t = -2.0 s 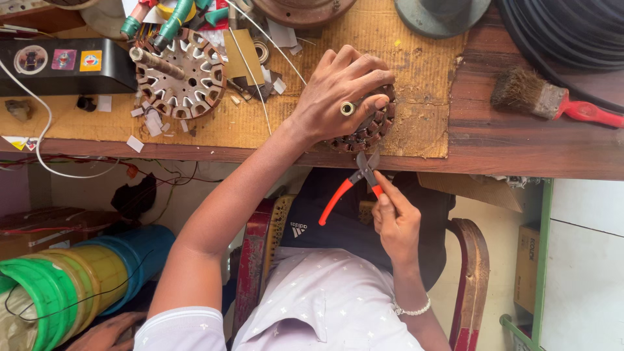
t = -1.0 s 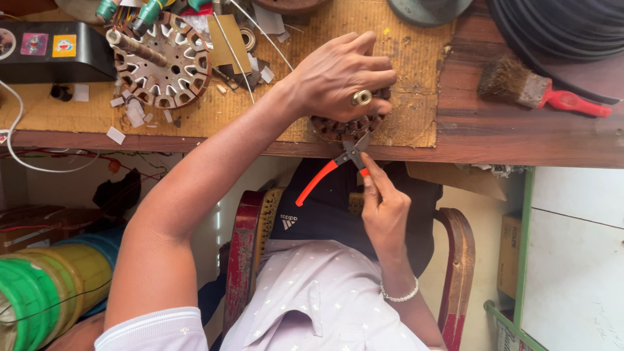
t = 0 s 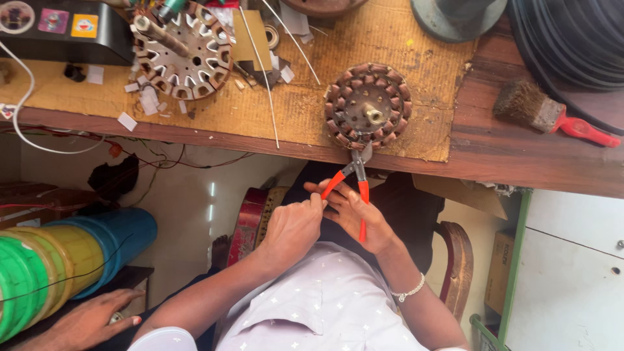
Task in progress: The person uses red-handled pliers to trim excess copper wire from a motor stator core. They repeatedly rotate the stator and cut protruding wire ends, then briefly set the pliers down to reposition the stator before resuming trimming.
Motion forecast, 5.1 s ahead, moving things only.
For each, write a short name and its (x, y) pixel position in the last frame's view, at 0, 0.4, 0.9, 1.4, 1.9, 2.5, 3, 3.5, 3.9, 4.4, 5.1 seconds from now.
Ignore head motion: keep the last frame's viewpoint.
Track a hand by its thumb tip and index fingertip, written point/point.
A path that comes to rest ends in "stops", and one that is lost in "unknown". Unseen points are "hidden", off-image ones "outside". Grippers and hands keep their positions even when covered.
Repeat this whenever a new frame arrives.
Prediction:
red-handled cutting pliers: (352, 181) (343, 183) (352, 183) (514, 198) (474, 118) stops
left hand: (320, 203)/(311, 208) (296, 192)/(295, 171) (405, 119)/(405, 92) (394, 103)/(401, 83) (400, 108)/(401, 80) (313, 181)/(312, 170) (226, 128)/(175, 114) (219, 119)/(192, 106) (235, 115)/(191, 100) (223, 90)/(203, 84) (211, 78)/(205, 74)
right hand: (352, 199)/(321, 186) (338, 196)/(319, 191) (331, 192)/(327, 188) (475, 200)/(487, 181) (526, 123)/(521, 127) (522, 123)/(515, 126) (517, 120)/(512, 121) (515, 119)/(509, 121) (516, 118)/(512, 119) (512, 121)/(508, 122) (505, 119)/(500, 119)

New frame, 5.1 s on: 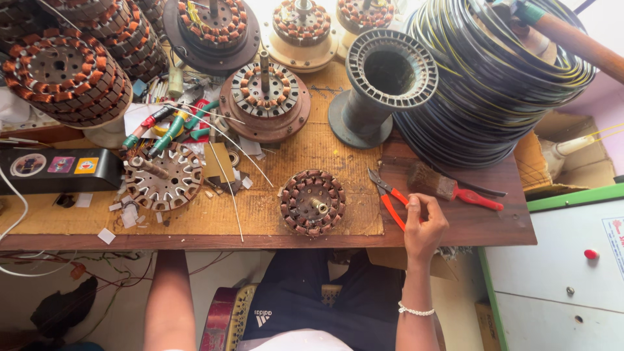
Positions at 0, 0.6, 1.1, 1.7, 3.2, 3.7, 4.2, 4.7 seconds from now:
red-handled cutting pliers: (389, 196) (399, 211) (380, 256) (331, 260) (324, 254) stops
copper-wound stator with shaft: (312, 203) (312, 203) (312, 203) (320, 201) (324, 203) stops
left hand: (189, 192)/(184, 190) (263, 330)/(265, 297) (376, 267)/(379, 269) (341, 210)/(327, 166) (334, 184)/(328, 169) (337, 185)/(333, 169) (339, 186)/(338, 172) (346, 198)/(337, 167)
right hand: (415, 197)/(413, 197) (394, 216)/(410, 195) (387, 268)/(392, 253) (349, 268)/(343, 255) (341, 261)/(325, 269) (336, 261)/(325, 262) (339, 265)/(337, 257) (337, 264)/(328, 256)

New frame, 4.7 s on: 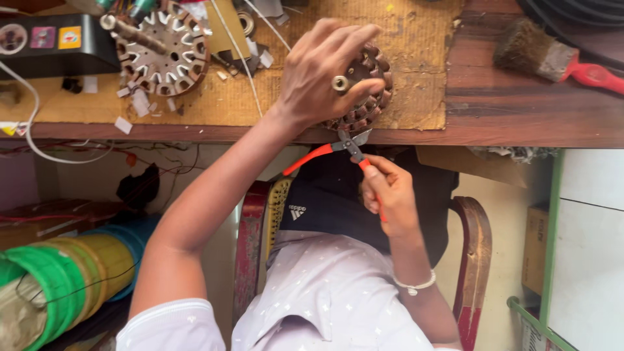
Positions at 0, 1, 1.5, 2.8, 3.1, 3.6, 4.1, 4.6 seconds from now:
red-handled cutting pliers: (345, 156) (330, 166) (329, 165) (385, 177) (391, 183) (352, 168) (350, 152) (347, 149)
copper-wound stator with shaft: (355, 90) (332, 85) (356, 87) (341, 85) (341, 85) (341, 85) (356, 82) (357, 83)
left hand: (382, 79)/(374, 26) (340, 121)/(311, 59) (384, 81)/(386, 49) (358, 193)/(361, 191) (352, 199)/(351, 199) (369, 122)/(359, 39) (390, 70)/(379, 48) (389, 70)/(385, 50)
right hand: (363, 168)/(353, 158) (324, 177)/(306, 174) (312, 181)/(310, 180) (390, 189)/(385, 158) (404, 204)/(403, 180) (374, 188)/(367, 169) (373, 170)/(360, 161) (357, 162)/(359, 150)

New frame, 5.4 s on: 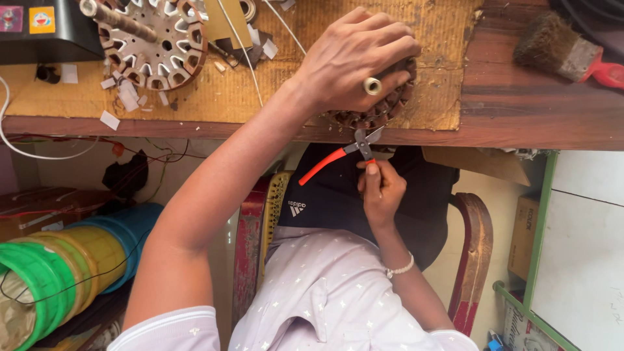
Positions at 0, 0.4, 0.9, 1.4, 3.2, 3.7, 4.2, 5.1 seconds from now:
red-handled cutting pliers: (355, 154) (368, 155) (354, 155) (361, 154) (354, 172) (371, 166) (464, 214) (489, 214)
copper-wound stator with shaft: (374, 90) (377, 88) (369, 89) (369, 80) (388, 85) (397, 71) (362, 113) (362, 113)
left hand: (407, 73)/(410, 45) (395, 64)/(415, 43) (414, 92)/(406, 54) (394, 76)/(411, 36) (434, 93)/(431, 32) (400, 60)/(402, 57) (351, 131)/(333, 104) (217, 154)/(218, 153)
right hand: (372, 161)/(362, 164) (381, 169)/(382, 165) (373, 158)/(373, 158) (385, 167)/(374, 153) (345, 182)/(332, 187) (355, 170)/(355, 166) (443, 214)/(435, 202) (470, 208)/(486, 192)

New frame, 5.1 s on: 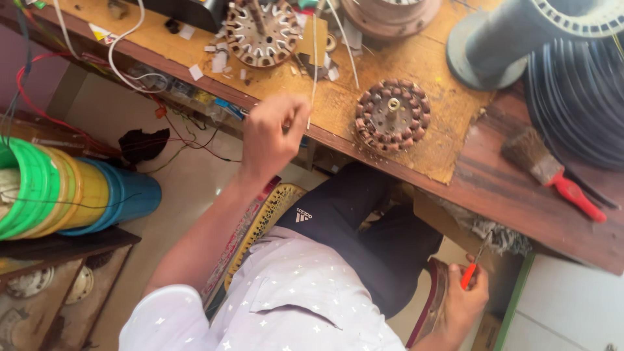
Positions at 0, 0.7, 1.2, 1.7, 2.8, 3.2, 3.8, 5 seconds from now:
red-handled cutting pliers: (471, 270) (472, 146) (461, 146) hidden (411, 131) (479, 174) stops
left hand: (304, 108)/(303, 110) (308, 204)/(308, 200) (353, 174)/(355, 174) (360, 189)/(362, 192) (362, 231)/(361, 231) (377, 268)/(371, 266) (411, 292)/(413, 288) outside/(380, 345)
right hand: (454, 267)/(470, 258) (457, 164)/(476, 150) (458, 148)/(478, 156) unknown

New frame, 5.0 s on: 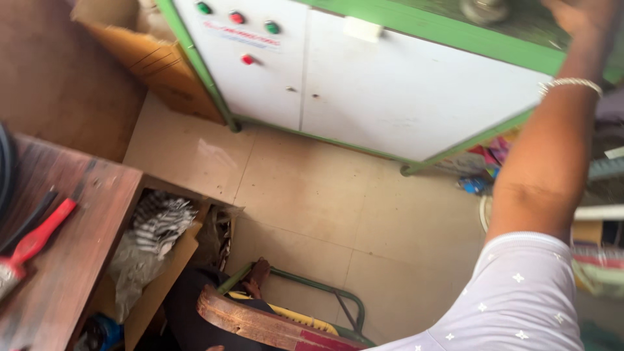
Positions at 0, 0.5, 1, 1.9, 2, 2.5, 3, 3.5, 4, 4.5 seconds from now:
round metal holder base: (485, 10) (380, 57) (221, 129) hidden hidden hidden hidden hidden hidden hidden
left hand: (205, 317)/(200, 310) outside outside outside outside outside outside outside outside outside

